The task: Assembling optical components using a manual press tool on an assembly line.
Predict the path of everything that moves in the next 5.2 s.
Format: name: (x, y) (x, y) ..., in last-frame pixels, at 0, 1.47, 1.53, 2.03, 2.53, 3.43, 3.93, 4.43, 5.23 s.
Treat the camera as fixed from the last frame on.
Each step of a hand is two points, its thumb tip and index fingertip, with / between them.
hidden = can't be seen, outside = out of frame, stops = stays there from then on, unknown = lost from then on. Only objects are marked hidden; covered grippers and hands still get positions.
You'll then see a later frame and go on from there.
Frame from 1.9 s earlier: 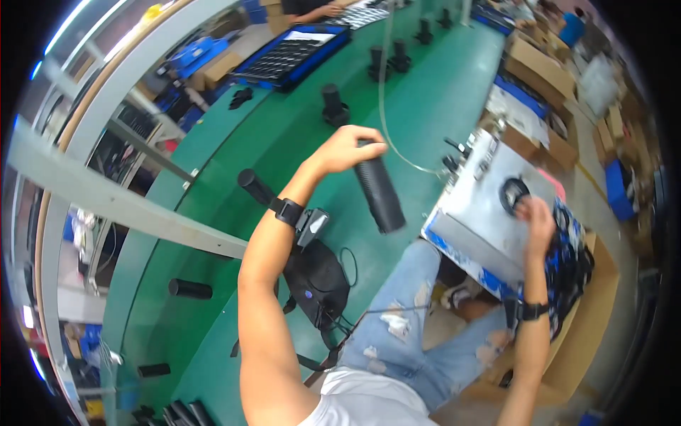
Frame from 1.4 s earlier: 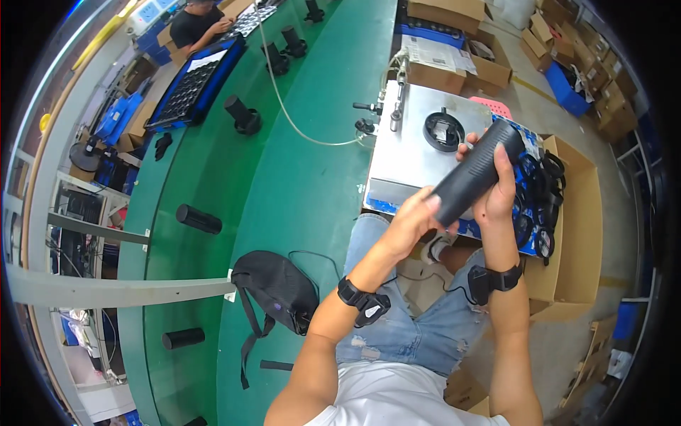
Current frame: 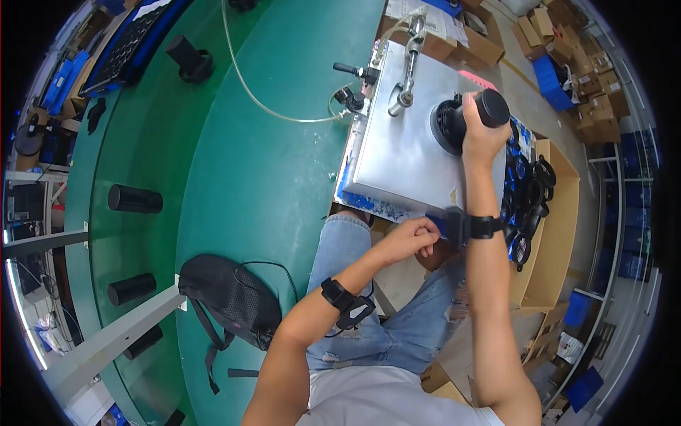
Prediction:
black cylindrical tube: (477, 115) (478, 114) (480, 114) (592, 84) (153, 102) (175, 94) stops
black plastic ring: (451, 127) (451, 127) (451, 127) (524, 75) (178, 110) (190, 104) stops
black plastic ring: hidden hidden hidden hidden hidden hidden (510, 259) (475, 289) (455, 172)
left hand: (435, 237)/(437, 239) (348, 66)/(335, 73) (350, 69)/(337, 74) (403, 98)/(375, 14) (178, 92)/(147, 98) (393, 247)/(403, 235) (492, 258)/(486, 230) (493, 254)/(498, 227) (455, 173)/(452, 142)
right hand: (463, 98)/(471, 91) (467, 104)/(471, 98) (469, 105)/(473, 99) (590, 114)/(563, 46) (513, 238)/(510, 227) (481, 225)/(483, 221) (494, 292)/(501, 291) (483, 294)/(485, 265) (460, 174)/(466, 162)

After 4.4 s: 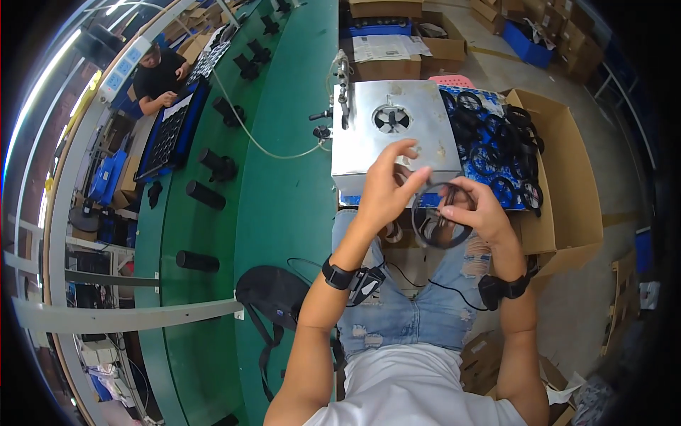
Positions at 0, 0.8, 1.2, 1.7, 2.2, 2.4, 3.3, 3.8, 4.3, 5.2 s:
black cylindrical tube: (205, 195) (205, 195) (205, 195) (205, 195) (205, 195) (205, 195) (205, 195) (205, 195) (230, 163) (435, 172)
black plastic ring: (443, 215) (405, 145) (393, 117) (391, 117) (386, 120) (400, 119) (386, 116) (392, 115) stops
left hand: (426, 173)/(423, 155) (404, 146)/(394, 127) (387, 115)/(383, 99) (383, 118)/(378, 106) (319, 104)/(318, 114) (306, 99)/(303, 100) (398, 140)/(387, 128) (205, 164)/(190, 152) (221, 152)/(215, 147) (388, 181)/(427, 202)
right hand: (445, 212)/(440, 192) (408, 145)/(413, 136) (403, 118)/(403, 102) (392, 140)/(406, 99) (391, 143)/(409, 104) (393, 128)/(407, 104) (397, 115)/(396, 103) (433, 103)/(438, 115) (447, 101)/(448, 114) (479, 144)/(436, 122)

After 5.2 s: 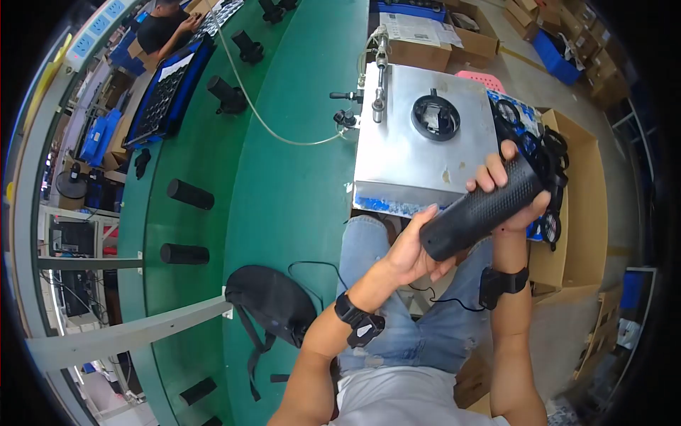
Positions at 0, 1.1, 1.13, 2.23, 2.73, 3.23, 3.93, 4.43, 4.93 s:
black cylindrical tube: (484, 208) (447, 92) (439, 94) (442, 98) (268, 190) (177, 257) stops
black plastic ring: (435, 117) (435, 117) (435, 117) (435, 117) hidden hidden (195, 257) stops
black plastic ring: hidden hidden hidden hidden hidden (522, 217) (522, 217) (515, 234) (473, 242)
left hand: (425, 202)/(464, 236) (438, 238)/(442, 239) (433, 238)/(437, 239) (334, 96)/(327, 101) (381, 112)/(343, 57) (179, 244)/(166, 259) (220, 228)/(201, 212) (408, 245)/(406, 219) (474, 223)/(475, 210)
right hand: (550, 202)/(506, 155) (445, 91)/(446, 81) (434, 90)/(437, 83) (436, 91)/(438, 90) unknown

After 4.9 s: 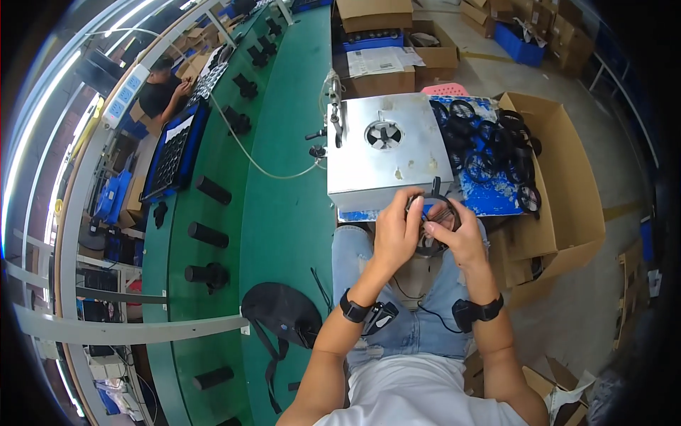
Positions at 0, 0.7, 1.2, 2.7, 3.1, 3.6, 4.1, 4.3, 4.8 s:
black plastic ring: (432, 220) (405, 171) (387, 136) (387, 136) (390, 136) (389, 134) (379, 134) stops
left hand: (418, 199)/(420, 190) (405, 176)/(397, 147) (379, 135)/(376, 118) (304, 117)/(297, 120) (397, 153)/(389, 144) (401, 155)/(390, 151) (223, 157)/(211, 147) (227, 156)/(211, 144) (223, 166)/(218, 167)
right hand: (429, 226)/(433, 211) (409, 172)/(410, 164) (393, 135)/(393, 120) (389, 152)/(398, 118) (399, 132)/(402, 119) (402, 128)/(400, 119) (418, 124)/(419, 131) (419, 129)/(422, 136) (413, 121)/(415, 126)

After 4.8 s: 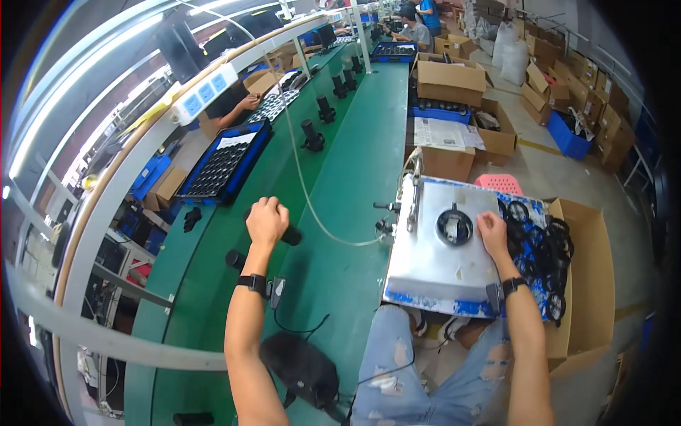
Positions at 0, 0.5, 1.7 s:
black cylindrical tube: (278, 228) (465, 284) (462, 206)
left hand: (285, 207)/(279, 205) (430, 264)/(433, 242) (456, 327)/(455, 327)
right hand: (480, 217)/(480, 221) (489, 266)/(452, 251) (453, 199)/(465, 191)

